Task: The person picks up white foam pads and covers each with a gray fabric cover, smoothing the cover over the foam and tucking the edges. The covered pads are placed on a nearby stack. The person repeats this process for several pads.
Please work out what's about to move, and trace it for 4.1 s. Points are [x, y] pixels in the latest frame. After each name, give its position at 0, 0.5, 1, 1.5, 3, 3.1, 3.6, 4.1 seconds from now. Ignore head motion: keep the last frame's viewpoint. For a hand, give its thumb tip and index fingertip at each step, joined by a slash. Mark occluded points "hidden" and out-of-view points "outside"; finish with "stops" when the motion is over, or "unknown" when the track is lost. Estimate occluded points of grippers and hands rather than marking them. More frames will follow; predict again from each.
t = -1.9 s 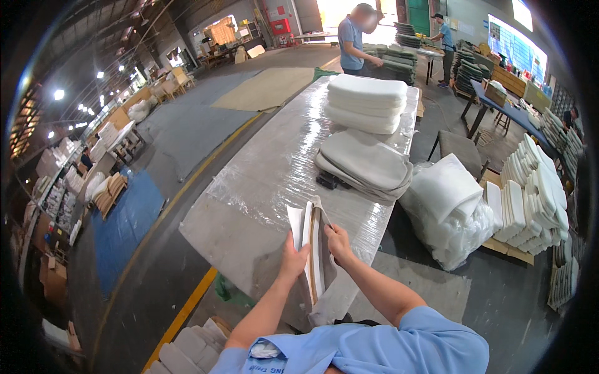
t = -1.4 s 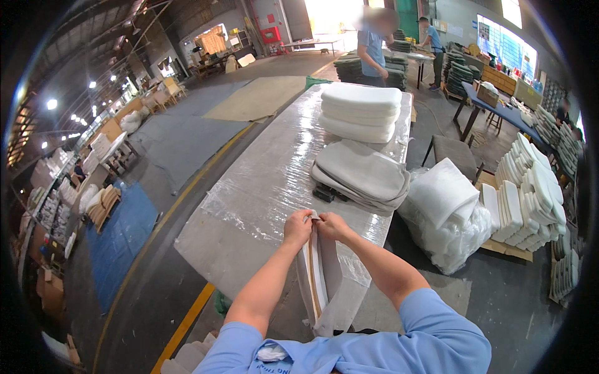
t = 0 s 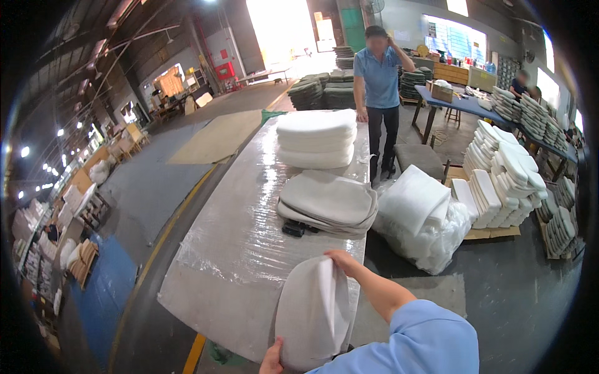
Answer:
foam pad with gray fabric cover: [312, 311] [294, 292] [283, 296] [289, 318] [324, 351] stops
left hand: [282, 334]/[290, 336] [270, 332]/[261, 323] [326, 336]/[298, 316] [210, 341]/[218, 333] [305, 337]/[298, 329] [306, 339]/[300, 334] [297, 332]/[293, 340] [296, 329]/[294, 338]
right hand: [326, 254]/[321, 253] [317, 258]/[331, 236] [295, 320]/[303, 291] [340, 323]/[316, 300] [332, 315]/[332, 314] [333, 314]/[334, 313] [332, 315]/[337, 318] [328, 310]/[335, 313]

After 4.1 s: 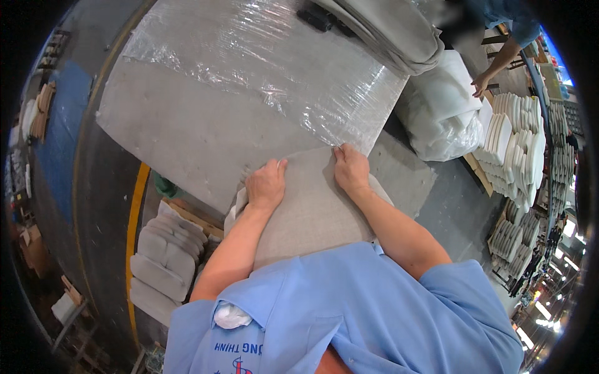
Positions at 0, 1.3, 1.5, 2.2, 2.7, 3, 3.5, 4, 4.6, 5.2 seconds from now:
foam pad with gray fabric cover: [307, 208] [295, 207] [301, 209] [292, 211] [291, 210] [300, 210] [296, 213] [281, 209] [298, 202] [302, 207]
left hand: [285, 162]/[277, 171] [261, 170]/[255, 176] [263, 171]/[258, 178] [264, 193]/[260, 185] [261, 205]/[263, 189] [259, 200]/[259, 188] [261, 189]/[259, 181] [184, 204]/[181, 191] [267, 182]/[258, 184] [266, 175]/[260, 182]
right hand: [335, 147]/[340, 154] [309, 211]/[299, 191] [302, 240]/[291, 213] [291, 213]/[281, 193] [289, 197]/[282, 182] [325, 191]/[319, 179] [303, 258]/[276, 220] [309, 204]/[299, 169] [323, 237]/[322, 214] [300, 165]/[303, 156]

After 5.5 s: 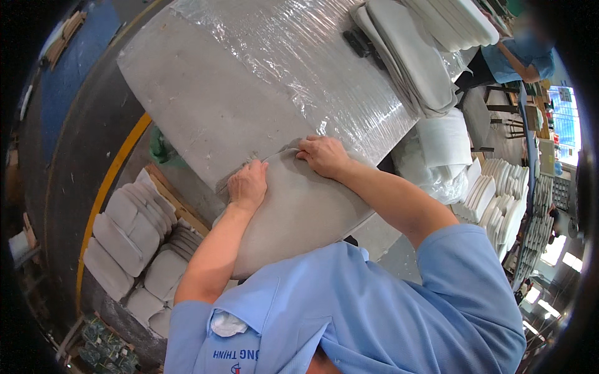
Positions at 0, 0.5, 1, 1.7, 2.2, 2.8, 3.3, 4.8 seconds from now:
foam pad with gray fabric cover: [292, 208] [294, 206] [289, 203] [292, 199] [302, 181] [294, 198] [147, 218] [130, 227]
left hand: [266, 165]/[258, 171] [253, 237]/[256, 218] [243, 203]/[247, 195] [215, 211]/[227, 203] [227, 203]/[227, 189] [213, 234]/[234, 222] [155, 290]/[163, 271] [233, 249]/[233, 247]
right hand: [299, 155]/[304, 152] [329, 221]/[323, 197] [305, 185]/[303, 171] [344, 152]/[337, 155] [344, 142]/[340, 138] [387, 169]/[363, 162] [109, 203]/[119, 176] [352, 58]/[362, 41]

